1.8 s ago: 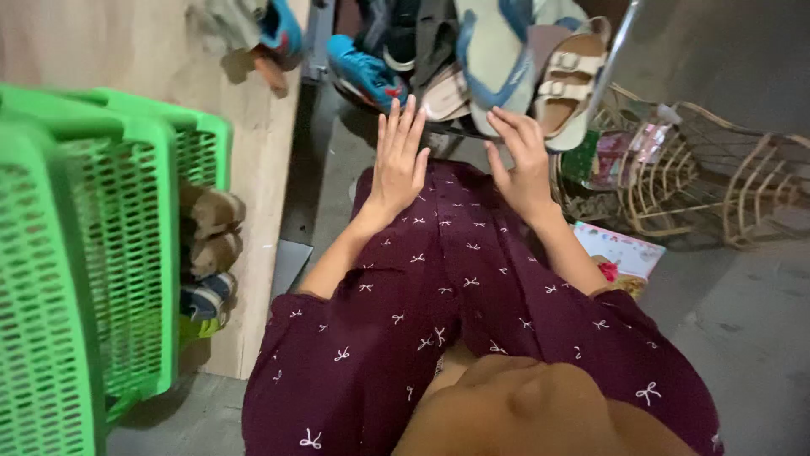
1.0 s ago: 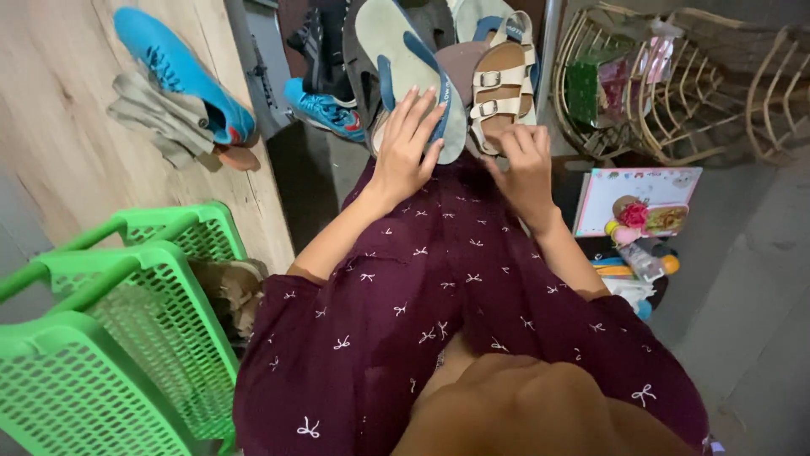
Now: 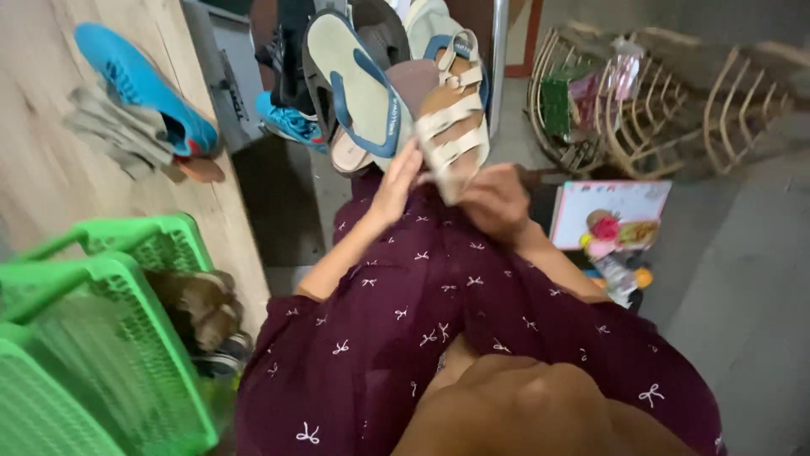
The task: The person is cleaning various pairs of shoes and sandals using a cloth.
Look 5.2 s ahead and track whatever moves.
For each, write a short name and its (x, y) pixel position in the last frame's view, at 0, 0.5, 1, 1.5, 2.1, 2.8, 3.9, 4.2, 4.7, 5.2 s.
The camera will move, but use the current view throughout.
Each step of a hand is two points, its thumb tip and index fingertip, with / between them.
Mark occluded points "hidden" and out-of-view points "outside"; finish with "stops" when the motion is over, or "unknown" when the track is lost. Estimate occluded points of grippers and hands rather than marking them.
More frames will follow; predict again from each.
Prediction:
cream double-buckle sandal: (452, 137) (421, 148) (435, 145) (441, 142) (319, 204) (230, 193) (228, 123) (234, 114) (223, 120) (134, 160)
cream double-buckle sandal: (461, 66) (491, 103) (491, 114) (513, 139) (367, 150) (204, 197) (156, 108) (147, 122) (147, 132) (93, 152)
left hand: (413, 154)/(423, 134) (411, 163)/(401, 142) (425, 158)/(417, 135) (429, 154)/(423, 129) (351, 216)/(300, 191) (237, 204)/(220, 188) (217, 132)/(218, 124) (230, 127)/(241, 120) (227, 132)/(235, 124) (182, 146)/(148, 145)
right hand: (460, 194)/(463, 194) (497, 158)/(496, 136) (501, 163)/(503, 151) (534, 163)/(539, 147) (417, 96)/(415, 79) (236, 186)/(211, 162) (204, 119)/(170, 99) (216, 129)/(196, 136) (219, 141)/(185, 131) (162, 138)/(131, 133)

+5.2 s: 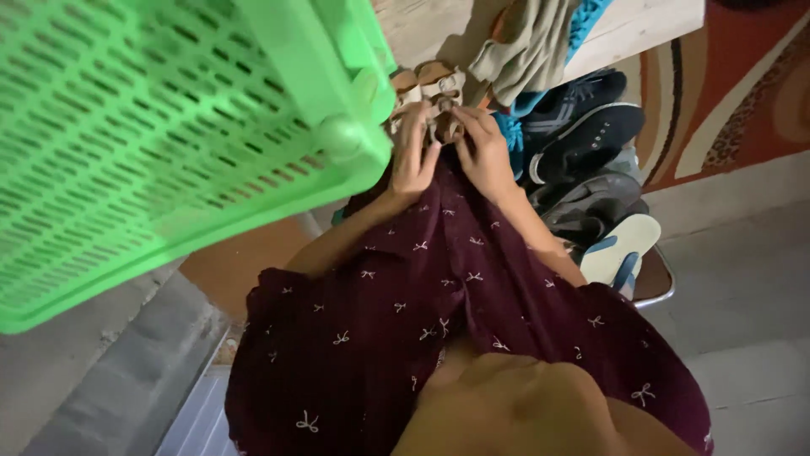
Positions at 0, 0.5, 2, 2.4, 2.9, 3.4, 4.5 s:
cream double-buckle sandal: (405, 99) (421, 129) (405, 133) (388, 128) (379, 114) (383, 155) (376, 135)
cream double-buckle sandal: (442, 94) (403, 105) stops
grey-beige cleaning cloth: (525, 51) (525, 51) (455, 140) (439, 113) (432, 146) (497, 122) (420, 176)
left hand: (437, 140)/(424, 105) (504, 108)/(498, 61) (399, 137)/(372, 114) (372, 126)/(379, 110) (365, 118)/(355, 78) (351, 143)/(387, 117) (342, 136)/(346, 96)
right hand: (458, 138)/(454, 108) (524, 110)/(542, 74) (467, 160)/(469, 118) (417, 147)/(427, 126) (425, 191)/(421, 160) (470, 151)/(490, 123) (420, 204)/(388, 165)

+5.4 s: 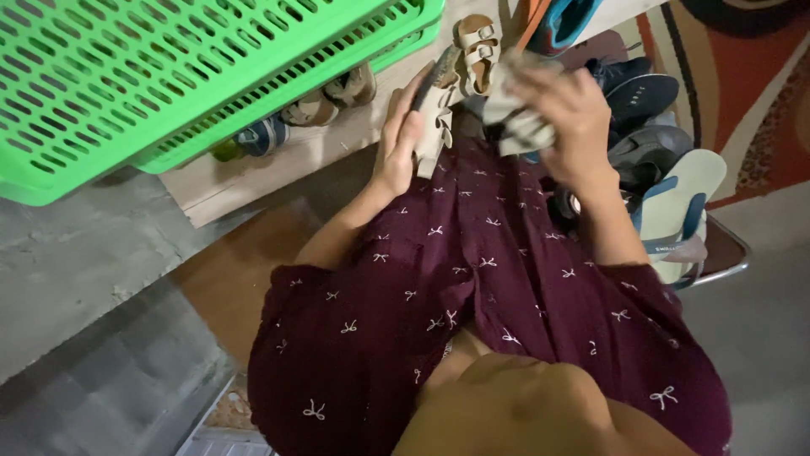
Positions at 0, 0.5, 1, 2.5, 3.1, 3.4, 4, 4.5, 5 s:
cream double-buckle sandal: (435, 114) (438, 113) (453, 105) (436, 153) (429, 141) (436, 139) (432, 154) (429, 161) (421, 136)
grey-beige cleaning cloth: (521, 108) (480, 139) (476, 153) (495, 148) (497, 131) (491, 130) (502, 137) (508, 148) (486, 124)
left hand: (414, 116)/(422, 71) (403, 96)/(444, 92) (413, 108)/(429, 85) (425, 114)/(459, 107) (411, 103)/(444, 119) (408, 111)/(446, 99) (423, 113)/(457, 130) (422, 117)/(451, 131) (398, 105)/(435, 115)
right hand: (506, 121)/(503, 99) (488, 136)/(472, 105) (485, 167)/(457, 114) (490, 157)/(481, 156) (503, 141)/(493, 108) (489, 133)/(494, 103) (501, 165)/(498, 156) (501, 171)/(502, 173) (507, 114)/(484, 101)

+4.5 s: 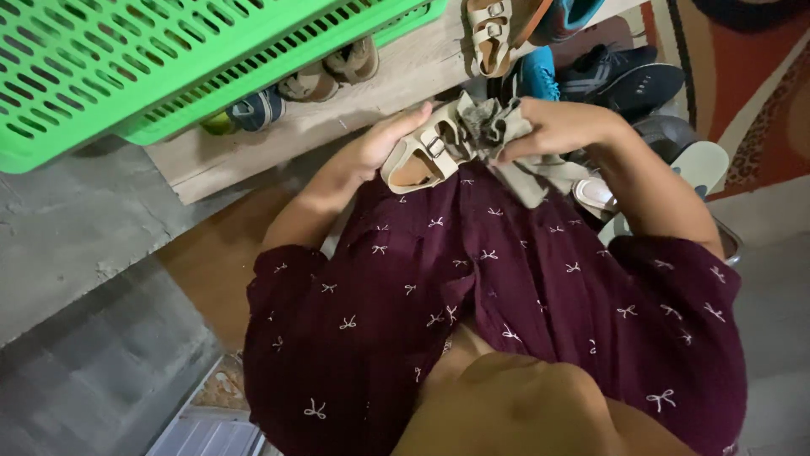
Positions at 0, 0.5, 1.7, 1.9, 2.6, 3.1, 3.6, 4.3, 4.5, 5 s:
cream double-buckle sandal: (428, 151) hidden (431, 55) (434, 59) (446, 65) (468, 77) (442, 62) (418, 100) (410, 104) (403, 94)
cream double-buckle sandal: (490, 30) (490, 30) (490, 30) (490, 30) (490, 30) (490, 30) (490, 30) (490, 30) (490, 30) (452, 57)
grey-beige cleaning cloth: (509, 139) (487, 113) (471, 143) (502, 124) (447, 141) (465, 109) (529, 77) (501, 111) (467, 117) (455, 134)
left hand: (422, 105)/(451, 120) (398, 91)/(435, 103) (383, 75)/(392, 32) (398, 76)/(404, 33) (408, 90)/(418, 37) (416, 96)/(429, 62) (387, 79)/(429, 78) (422, 120)/(399, 108) (419, 125)/(393, 112) (418, 115)/(397, 109)
right hand: (501, 163)/(502, 164) (509, 104)/(486, 90) (503, 160)/(465, 127) (489, 135)/(496, 82) (473, 151)/(434, 114) (484, 119)/(461, 86) (521, 88)/(526, 56) (504, 121)/(512, 80) (477, 133)/(474, 105) (476, 141)/(460, 117)

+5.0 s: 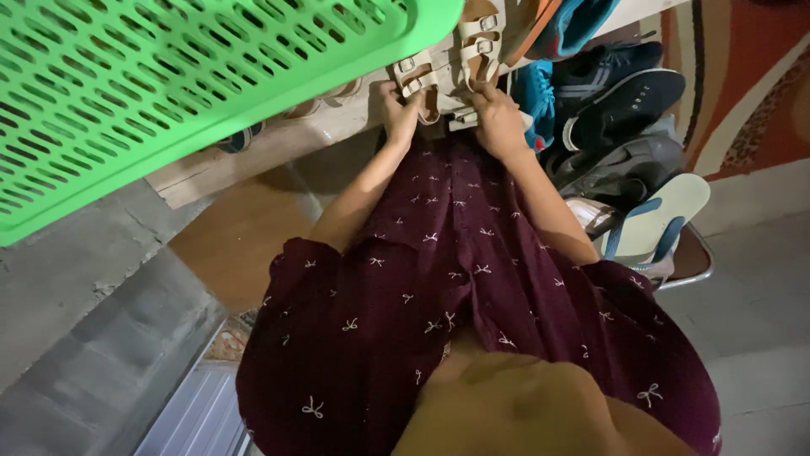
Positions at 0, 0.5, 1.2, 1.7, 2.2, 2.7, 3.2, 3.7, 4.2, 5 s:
cream double-buckle sandal: (416, 80) (459, 63) stops
cream double-buckle sandal: (480, 46) (502, 75) (534, 138) (547, 148) (509, 133) (502, 120) (484, 96) (484, 81) (460, 58) (467, 71)
grey-beige cleaning cloth: (461, 113) (477, 137) (544, 82) (487, 100) (504, 100) (528, 95) (534, 94) (494, 136) (479, 166) (465, 122)
left hand: (421, 89)/(400, 81) (419, 88)/(391, 73) (443, 64)/(490, 100) (439, 63)/(485, 67) (431, 67)/(458, 103) (404, 47)/(473, 69) (394, 42)/(460, 50) (409, 41)/(449, 30) (387, 31)/(429, 15) (386, 57)/(451, 51)
right hand: (482, 120)/(467, 94) (489, 154)/(480, 119) (546, 98)/(559, 50) (498, 120)/(487, 97) (495, 116)/(487, 82) (535, 101)/(519, 88) (511, 127)/(518, 75) (526, 147)/(482, 113) (490, 176)/(466, 150) (481, 142)/(466, 107)

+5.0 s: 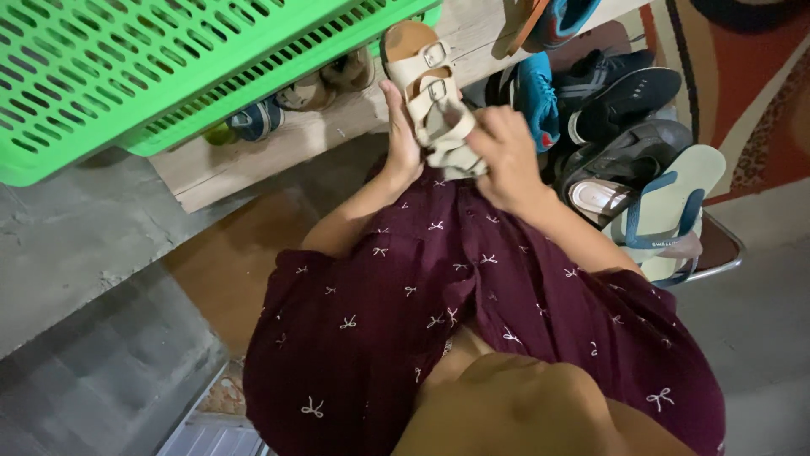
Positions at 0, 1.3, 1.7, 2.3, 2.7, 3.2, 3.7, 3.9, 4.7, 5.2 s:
cream double-buckle sandal: (423, 80) (430, 120) (440, 132) (441, 137) (431, 97) (417, 83) (423, 83) (415, 89) (433, 116) (436, 114)
grey-beige cleaning cloth: (454, 142) (511, 113) (486, 124) (504, 110) (478, 123) (472, 132) (490, 135) (459, 149) (483, 103) (483, 57)
left hand: (381, 85)/(441, 79) (399, 85)/(458, 109) (416, 98)/(451, 116) (419, 107)/(442, 97) (400, 73)/(451, 66) (379, 57)/(453, 48) (403, 83)/(421, 57) (388, 84)/(388, 42) (419, 101)/(439, 98) (429, 105)/(415, 85)
right hand: (471, 160)/(455, 128) (507, 110)/(500, 87) (495, 109)/(475, 98) (498, 119)/(490, 79) (483, 139)/(470, 75) (473, 153)/(465, 110) (475, 142)/(479, 102) (477, 151)/(447, 134) (486, 115)/(499, 62) (467, 76)/(501, 34)

